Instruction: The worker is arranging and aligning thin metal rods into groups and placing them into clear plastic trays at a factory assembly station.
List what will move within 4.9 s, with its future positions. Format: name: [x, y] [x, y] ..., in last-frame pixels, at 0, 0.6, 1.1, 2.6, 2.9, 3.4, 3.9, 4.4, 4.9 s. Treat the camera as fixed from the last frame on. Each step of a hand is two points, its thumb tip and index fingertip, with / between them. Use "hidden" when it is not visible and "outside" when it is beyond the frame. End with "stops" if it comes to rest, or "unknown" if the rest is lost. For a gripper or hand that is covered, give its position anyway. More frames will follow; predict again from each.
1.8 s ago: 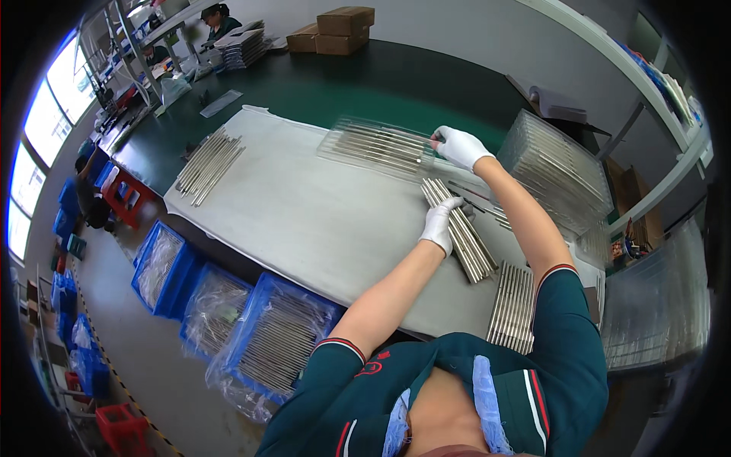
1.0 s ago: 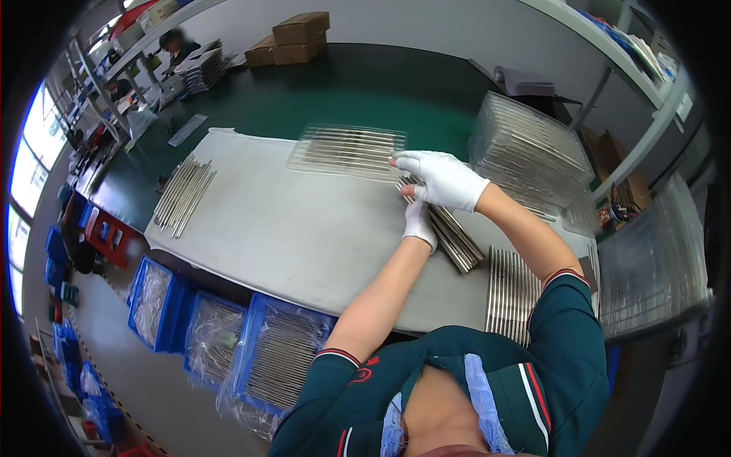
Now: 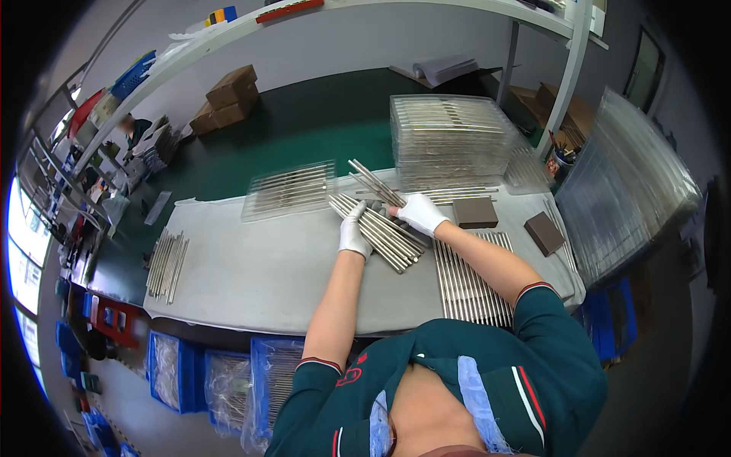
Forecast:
small bunch of metal rods: [380, 187] [402, 201] [453, 108] [433, 112] hidden hidden hidden hidden hidden
small bunch of metal rods: hidden hidden hidden hidden hidden [386, 197] [393, 161] [442, 94] [435, 100]
right hand: [386, 210]/[395, 211] [442, 182]/[425, 173] [477, 113]/[475, 103] [442, 113]/[451, 92] [388, 244]/[405, 235] [395, 218]/[392, 221] [414, 183]/[411, 180] [464, 100]/[461, 89] [459, 100]/[454, 92]

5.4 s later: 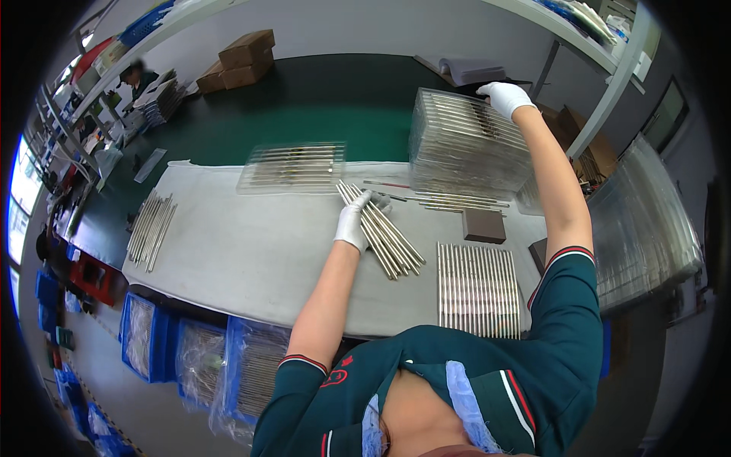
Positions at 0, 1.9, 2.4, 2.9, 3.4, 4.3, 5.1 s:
large bundle of metal rods: [380, 230] [380, 226] [380, 234] [341, 241] [308, 287] [312, 292] [301, 293]
clear grooved plastic tray: hidden [536, 101] [463, 104] [395, 163] [363, 243] [343, 232] [343, 232]
left hand: [368, 192]/[372, 194] [369, 183]/[376, 190] [367, 191]/[368, 198] [316, 198]/[320, 209] [267, 259]/[276, 264] [267, 262]/[276, 270] [264, 268]/[276, 268]
right hand: [488, 99]/[481, 95] [665, 134]/[660, 124] [538, 81]/[527, 88] [498, 176]/[480, 177] [396, 257]/[400, 226] [410, 299]/[416, 286] [315, 308]/[327, 284]

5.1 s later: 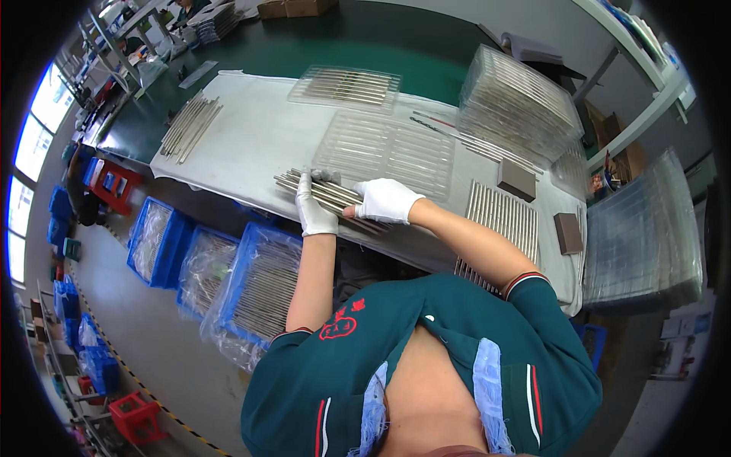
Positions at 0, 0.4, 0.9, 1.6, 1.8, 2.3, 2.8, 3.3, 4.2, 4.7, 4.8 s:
large bundle of metal rods: [331, 200] [348, 196] [347, 199] [349, 197] [349, 197] [337, 196] [347, 194] stops
small bunch of metal rods: hidden [340, 153] [381, 152] [368, 157] [374, 160] [380, 169] [380, 169] [380, 169] hidden hidden hidden
left hand: [300, 169]/[312, 171] [314, 162]/[320, 164] [308, 170]/[318, 172] [311, 169]/[319, 170] [312, 169]/[319, 170] [307, 168]/[318, 167] [313, 164]/[324, 158] stops
right hand: [342, 214]/[357, 198] [368, 168]/[383, 162] [413, 169]/[425, 167] [395, 159]/[406, 158] [400, 157]/[408, 152] [352, 216]/[364, 197] [405, 144]/[420, 147] [404, 141]/[412, 134] [410, 139]/[413, 131] [381, 160]/[389, 128] [366, 161]/[374, 143]

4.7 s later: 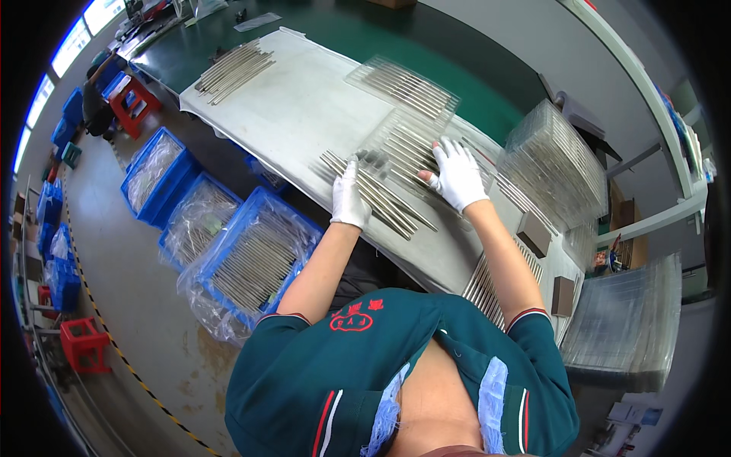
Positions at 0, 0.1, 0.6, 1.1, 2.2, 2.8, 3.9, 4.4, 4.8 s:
large bundle of metal rods: [375, 194] [373, 195] [367, 197] [377, 195] [356, 197] [350, 193] [357, 201] stops
small bunch of metal rods: hidden hidden [379, 162] [436, 140] hidden hidden hidden hidden hidden
clear grooved plastic tray: hidden hidden hidden hidden hidden hidden [499, 115] [444, 156] [435, 157]
left hand: [352, 154]/[363, 151] [351, 156]/[362, 153] [345, 155]/[365, 149] [347, 155]/[368, 147] [336, 148]/[349, 140] [336, 146]/[345, 139] [329, 150]/[350, 159] [336, 151]/[357, 162] [332, 152]/[356, 160]
right hand: [418, 172]/[434, 144] [407, 170]/[416, 153] [410, 180]/[421, 181] [462, 157]/[468, 155] [678, 302]/[692, 295] [662, 368]/[665, 364] [588, 159]/[576, 157] [425, 192]/[429, 159] [409, 181]/[408, 170]

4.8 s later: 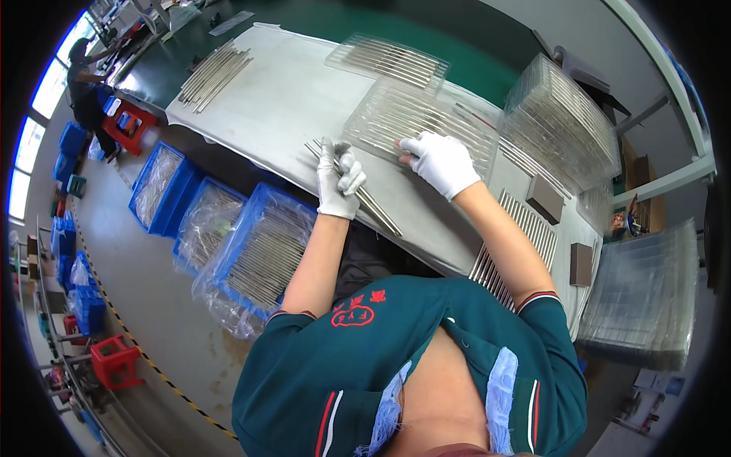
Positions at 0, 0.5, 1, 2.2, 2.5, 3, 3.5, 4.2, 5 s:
large bundle of metal rods: [354, 187] [353, 188] [390, 197] hidden hidden hidden hidden hidden hidden
clear grooved plastic tray: [425, 129] [426, 133] [423, 138] [422, 136] [424, 137] [433, 144] stops
row of parallel metal rods: [514, 249] [514, 249] [514, 249] [514, 249] [514, 249] [506, 257] [501, 263] stops
brown sanding block: [545, 199] [545, 199] [545, 199] [545, 199] [545, 199] [545, 199] [545, 199] [541, 191] [547, 232]
left hand: [320, 140]/[345, 144] [319, 141]/[343, 144] [394, 163]/[413, 191] [344, 137]/[352, 124] [364, 139]/[367, 122] [521, 216]/[523, 202] [519, 220]/[520, 205] [467, 321]/[494, 282] [477, 309]/[505, 286]
right hand: [404, 158]/[402, 146] [399, 171]/[395, 146] [396, 220]/[402, 206] [481, 155]/[494, 117] [553, 225]/[562, 210] [521, 224]/[532, 209] [517, 227]/[529, 212] [530, 201]/[551, 175] [543, 244]/[565, 221]

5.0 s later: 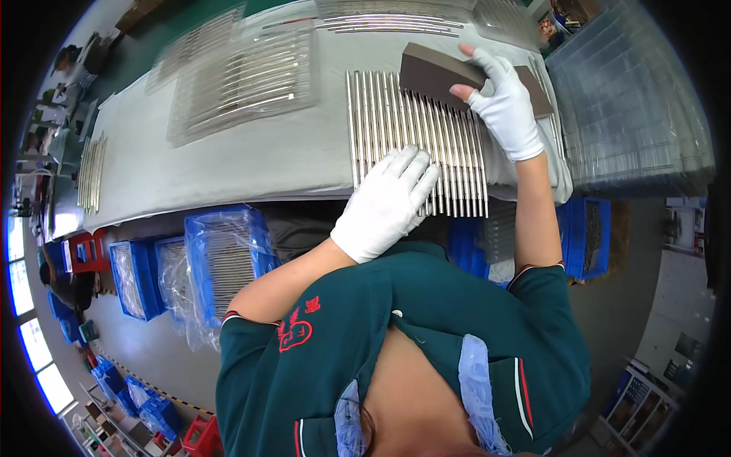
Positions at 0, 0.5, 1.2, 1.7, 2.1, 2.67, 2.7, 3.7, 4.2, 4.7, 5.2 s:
brown sanding block: [442, 75] [453, 115] [446, 114] [510, 91] [489, 110] [433, 111] [447, 113] [490, 137] [461, 134] [436, 33] [450, 38]
left hand: [420, 211]/[433, 168] [430, 227]/[439, 184] [436, 225]/[440, 182] [435, 225]/[437, 180] [413, 191]/[405, 153] [385, 176]/[378, 143] [386, 176]/[380, 143] [374, 171]/[348, 111] [374, 172]/[338, 109] [371, 172]/[334, 117] [412, 233]/[424, 170]
right hand: [455, 92]/[466, 51] [469, 128]/[458, 85] [463, 129]/[449, 90] [518, 116]/[538, 79] [505, 133]/[515, 94] [453, 128]/[437, 89] [462, 130]/[449, 90] [508, 156]/[504, 115] [478, 150]/[465, 112] [451, 49]/[457, 15] [405, 90]/[389, 50]

